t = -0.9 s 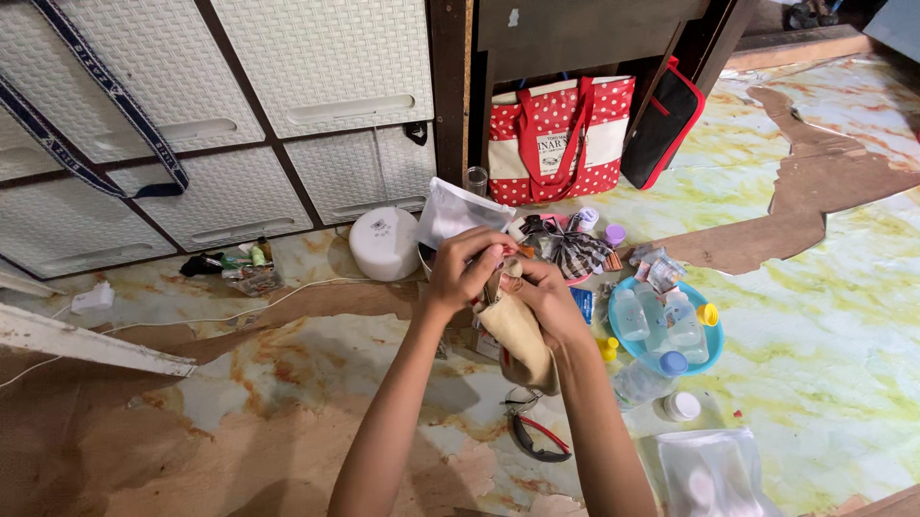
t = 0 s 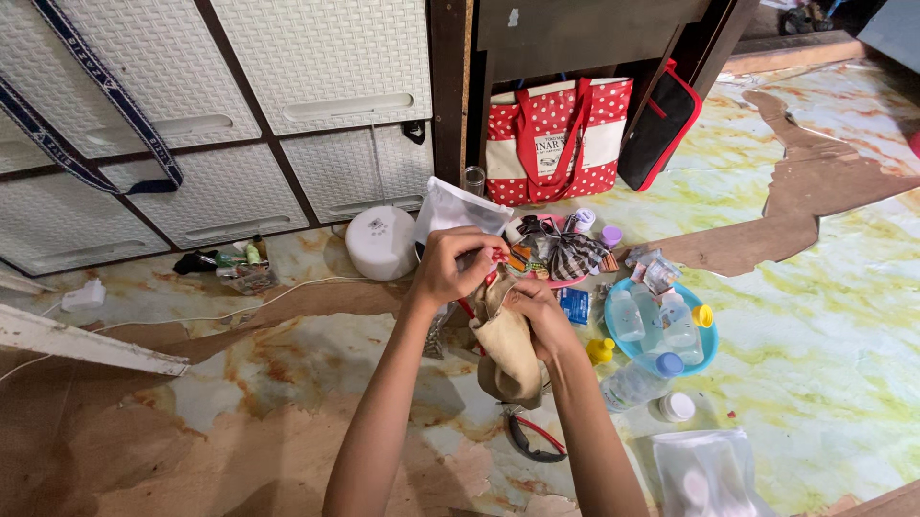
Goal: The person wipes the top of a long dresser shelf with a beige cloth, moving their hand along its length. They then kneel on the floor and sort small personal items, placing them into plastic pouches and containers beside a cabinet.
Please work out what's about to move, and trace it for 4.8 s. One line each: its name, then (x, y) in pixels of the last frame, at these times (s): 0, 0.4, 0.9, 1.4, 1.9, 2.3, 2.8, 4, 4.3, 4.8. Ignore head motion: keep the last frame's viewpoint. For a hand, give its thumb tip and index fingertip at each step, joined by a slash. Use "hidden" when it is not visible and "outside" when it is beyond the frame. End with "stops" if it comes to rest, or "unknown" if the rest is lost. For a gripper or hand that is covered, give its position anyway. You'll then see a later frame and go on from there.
beige cloth: (507, 349) (507, 363) (505, 375) (553, 338) (519, 351) (507, 339) (499, 357) (516, 321) (526, 297) (512, 284)
red polka-dot eyeglasses: (493, 270) (477, 268) (458, 259) (450, 259) (498, 286) (512, 294) (484, 313) (509, 245) (517, 245) (509, 244)
left hand: (491, 251)/(498, 250) (477, 236)/(485, 234) (451, 218)/(462, 212) (420, 201)/(458, 203) (496, 231)/(522, 237) (482, 241)/(524, 254) (506, 249)/(520, 258) (489, 243)/(494, 232) (495, 240)/(502, 225) (484, 219)/(505, 238)
right hand: (503, 303)/(495, 299) (503, 315)/(492, 308) (505, 338)/(487, 327) (576, 272)/(560, 270) (502, 295)/(496, 302) (491, 288)/(486, 288) (489, 288)/(486, 273) (546, 253)/(534, 250) (547, 253)/(532, 248) (516, 277)/(518, 256)

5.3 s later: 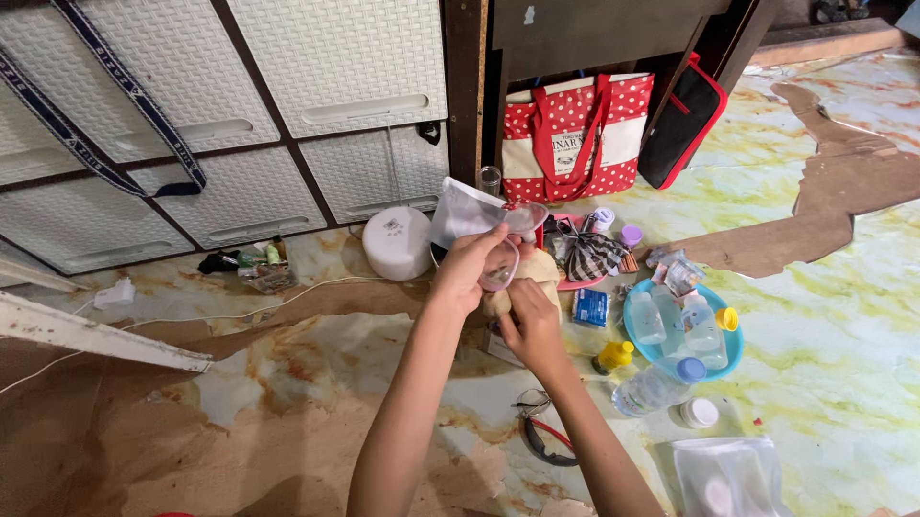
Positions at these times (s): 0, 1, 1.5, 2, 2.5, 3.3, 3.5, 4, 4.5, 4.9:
beige cloth: (532, 273) (498, 307) (533, 323) (609, 308) (563, 332) (545, 321) (537, 293) (543, 327) (563, 310) (564, 315)
red polka-dot eyeglasses: (510, 244) (482, 228) (474, 218) (535, 239) (547, 255) (528, 248) (524, 250) (522, 248) (538, 264) (529, 274)
left hand: (503, 226)/(514, 241) (472, 210)/(485, 224) (456, 198)/(473, 214) (529, 251)/(538, 246) (533, 249)/(549, 263) (520, 247)/(527, 275) (513, 250)/(524, 273) (534, 263)/(530, 275) (533, 268)/(534, 284) (560, 289)/(538, 290)
right hand: (502, 311)/(504, 290) (494, 312)/(492, 292) (554, 294)/(542, 283) (635, 263)/(627, 251) (575, 274)/(577, 274) (556, 276)/(554, 276) (547, 288)/(542, 280) (545, 257)/(549, 254) (590, 255)/(583, 266) (571, 243)/(571, 247)

